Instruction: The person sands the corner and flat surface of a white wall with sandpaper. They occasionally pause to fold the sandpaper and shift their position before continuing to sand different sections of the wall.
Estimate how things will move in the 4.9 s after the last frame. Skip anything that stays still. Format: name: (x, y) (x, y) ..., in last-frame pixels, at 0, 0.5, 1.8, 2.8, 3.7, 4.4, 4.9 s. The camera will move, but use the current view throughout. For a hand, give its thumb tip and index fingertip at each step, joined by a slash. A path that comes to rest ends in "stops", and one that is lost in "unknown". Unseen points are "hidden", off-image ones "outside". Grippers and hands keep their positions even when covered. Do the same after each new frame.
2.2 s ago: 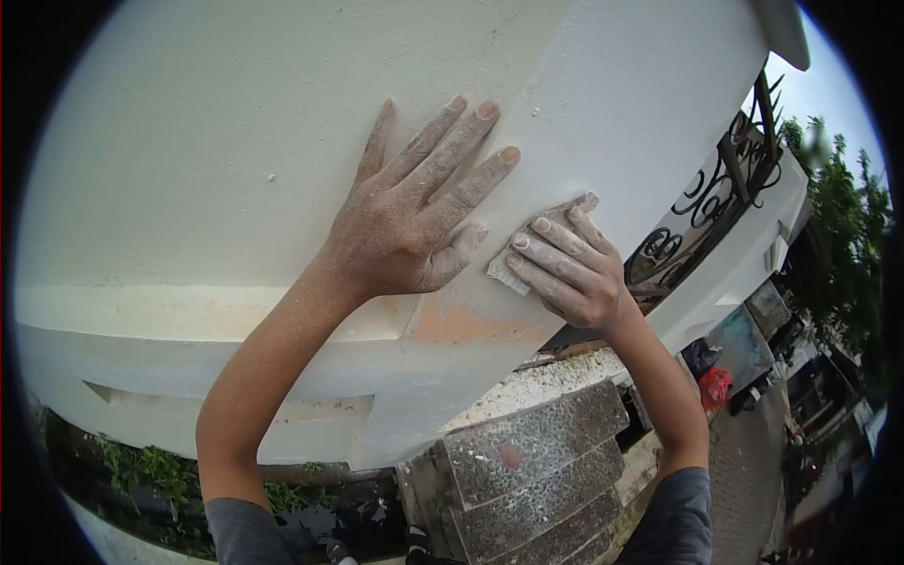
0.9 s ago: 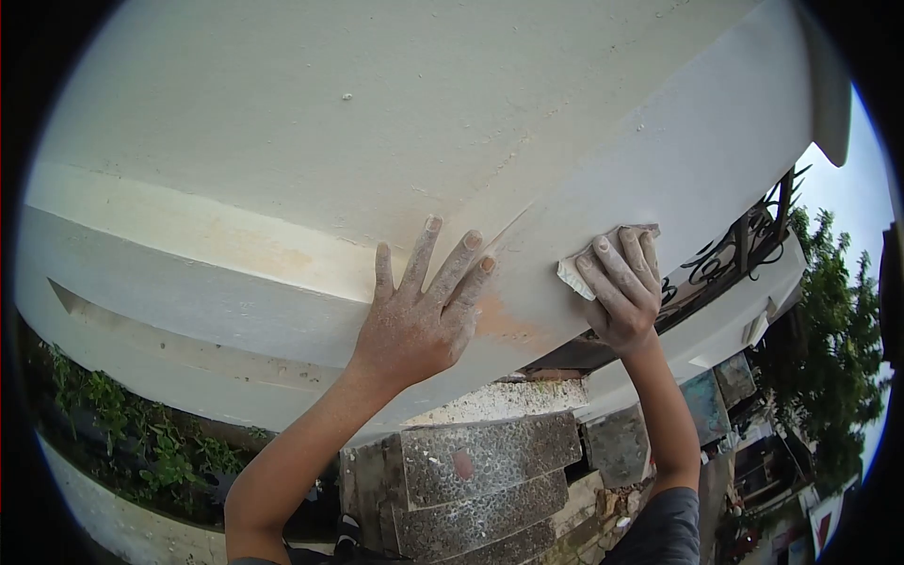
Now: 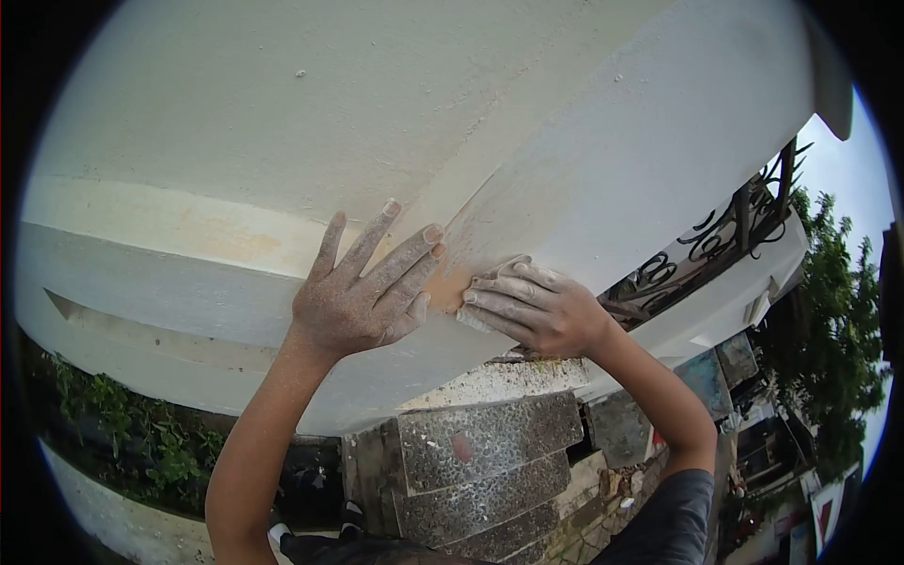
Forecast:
folded dusty sandpaper: (490, 290) (497, 283) (496, 293) (531, 260) (491, 285) (550, 203) (544, 179)
left hand: (419, 293)/(435, 257) (414, 288)/(433, 254) (406, 289)/(433, 262) (405, 288)/(429, 262) (405, 289)/(426, 265) (405, 292)/(427, 255) (400, 281)/(414, 243)
right hand: (506, 328)/(476, 320) (504, 324)/(482, 309) (509, 331)/(484, 318) (524, 303)/(507, 285) (505, 311)/(487, 294) (533, 260)/(517, 231) (532, 233)/(515, 197)

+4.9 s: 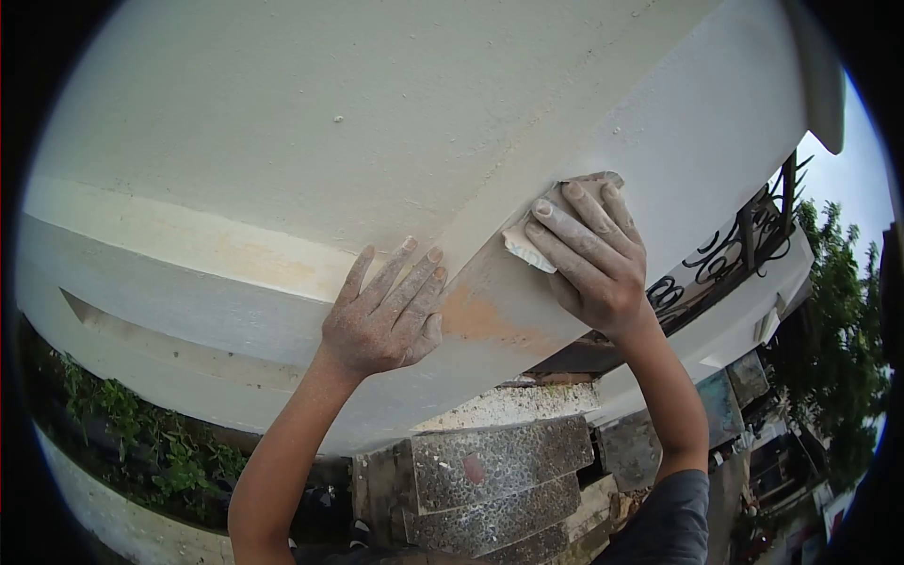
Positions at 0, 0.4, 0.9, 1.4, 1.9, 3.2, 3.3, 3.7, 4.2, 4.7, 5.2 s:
folded dusty sandpaper: (554, 219) (472, 285) (483, 262) (533, 233) (588, 215) (507, 313) (612, 235) (505, 316) (584, 250) (577, 263) (506, 323)
left hand: (425, 309)/(438, 274) (429, 313)/(435, 276) (409, 303)/(433, 278) (407, 303)/(429, 281) (403, 298)/(426, 274) (407, 303)/(429, 282) (406, 298)/(425, 279) (407, 303)/(428, 284) (411, 305)/(426, 286) (413, 311)/(431, 284) (413, 314)/(429, 286)
right hand: (543, 267)/(528, 236) (488, 328)/(459, 315) (490, 309)/(464, 294) (508, 290)/(490, 266) (569, 253)/(563, 221) (523, 341)/(507, 326) (555, 298)/(547, 273) (533, 328)/(515, 314) (536, 313)/(521, 294) (566, 288)/(561, 268) (522, 342)/(507, 327)

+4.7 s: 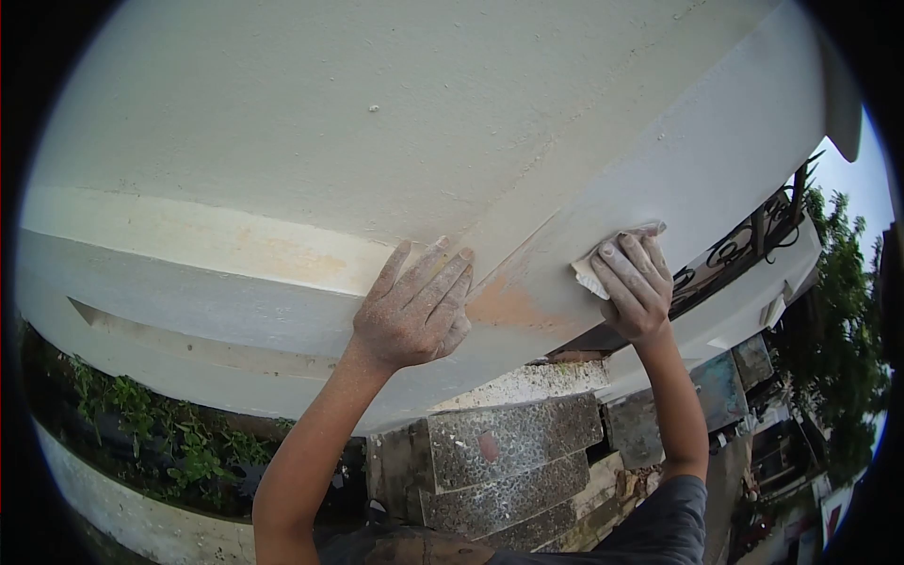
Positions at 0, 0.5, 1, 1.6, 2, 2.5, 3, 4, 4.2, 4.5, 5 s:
folded dusty sandpaper: (609, 256) (535, 311) (523, 313) (512, 316) (594, 259) (520, 310) (574, 265) (576, 252) (513, 292) (512, 292) (508, 281)
right hand: (597, 279)/(594, 260) (551, 328)/(537, 315) (532, 341)/(520, 328) (525, 344)/(514, 334) (589, 284)/(581, 266) (542, 326)/(526, 314) (562, 287)/(559, 270) (570, 280)/(563, 257) (521, 330)/(507, 313) (525, 319)/(509, 301) (514, 318)/(499, 303)

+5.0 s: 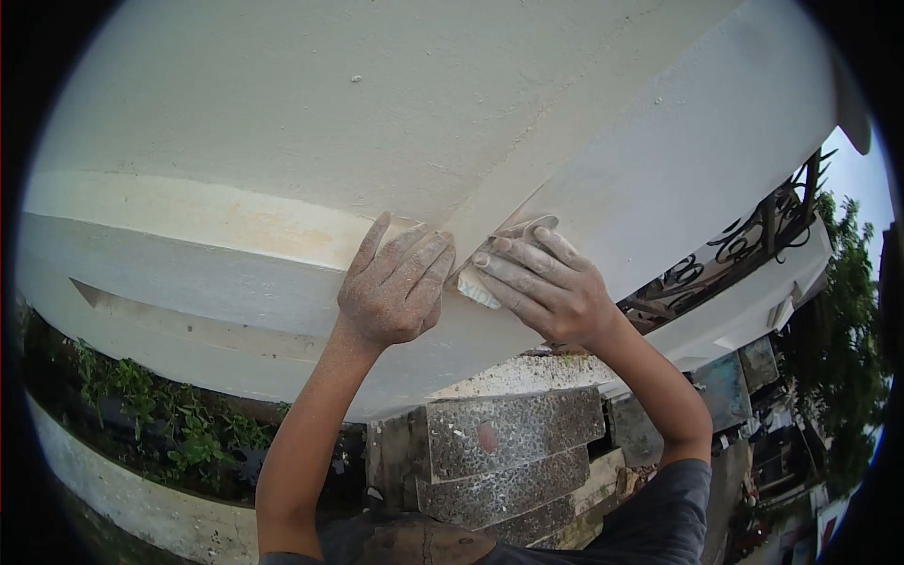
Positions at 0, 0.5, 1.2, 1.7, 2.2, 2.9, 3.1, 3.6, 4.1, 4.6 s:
folded dusty sandpaper: (499, 258) (619, 187) (511, 268) (504, 288) (594, 237) (533, 290) (552, 272) (634, 218) (547, 271) (506, 303)
right hand: (504, 298)/(488, 281) (538, 264)/(531, 235) (538, 283)/(525, 267) (516, 322)/(505, 305) (573, 268)/(566, 253) (545, 309)/(535, 297) (551, 298)/(543, 280) (604, 250)/(601, 229) (546, 302)/(550, 285) (525, 317)/(523, 307)

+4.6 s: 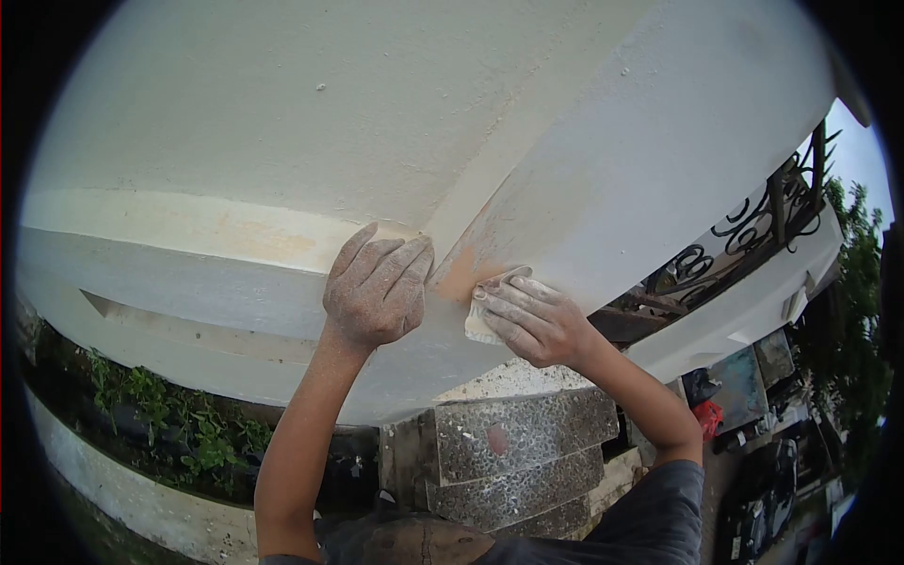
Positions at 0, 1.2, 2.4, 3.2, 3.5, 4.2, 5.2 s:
folded dusty sandpaper: (493, 302) (491, 307) (497, 277) (558, 187) (535, 201) (596, 179) (562, 219)
right hand: (513, 316)/(510, 306) (494, 332)/(492, 324) (492, 307)/(492, 294) (512, 250)/(512, 239) (519, 233)/(522, 222) (523, 253)/(514, 248) (543, 265)/(547, 255)

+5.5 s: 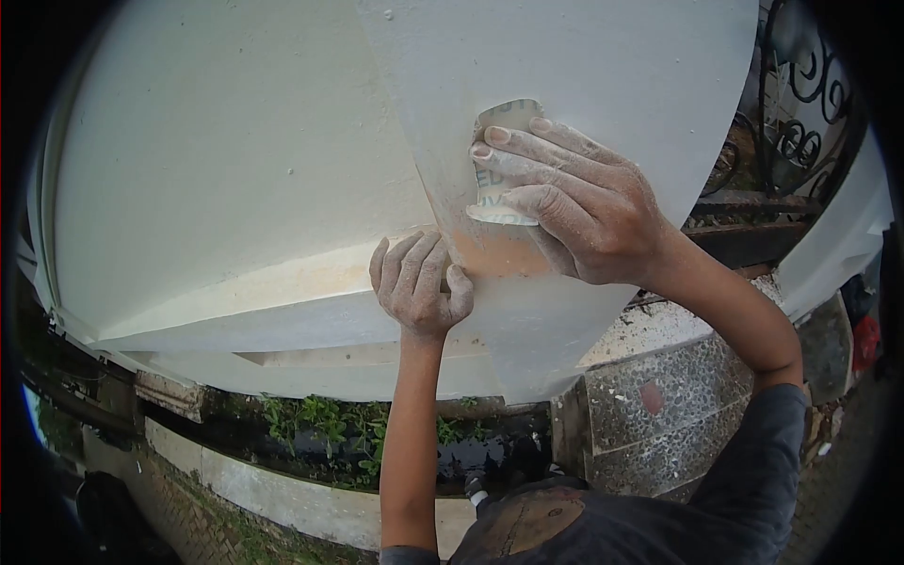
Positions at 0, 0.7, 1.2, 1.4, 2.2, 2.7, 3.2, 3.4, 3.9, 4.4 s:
folded dusty sandpaper: (504, 164) (512, 187) (513, 270) (514, 234) (495, 253) (515, 374) (507, 435) (515, 447) (510, 466) (513, 460)
left hand: (449, 262)/(449, 245) (449, 259)/(445, 244) (448, 267)/(447, 249) (448, 265)/(448, 248) (441, 267)/(444, 243) (455, 405)/(441, 372) (513, 442)/(517, 436) (518, 456)/(502, 438) (512, 479)/(466, 448) (506, 466)/(509, 454)
right hand: (513, 232)/(510, 216) (533, 244)/(528, 222) (532, 299)/(530, 287) (533, 283)/(527, 267) (516, 285)/(516, 273) (542, 359)/(524, 362) (526, 458)/(520, 445) (551, 454)/(557, 419) (540, 458)/(532, 434) (541, 471)/(536, 455)

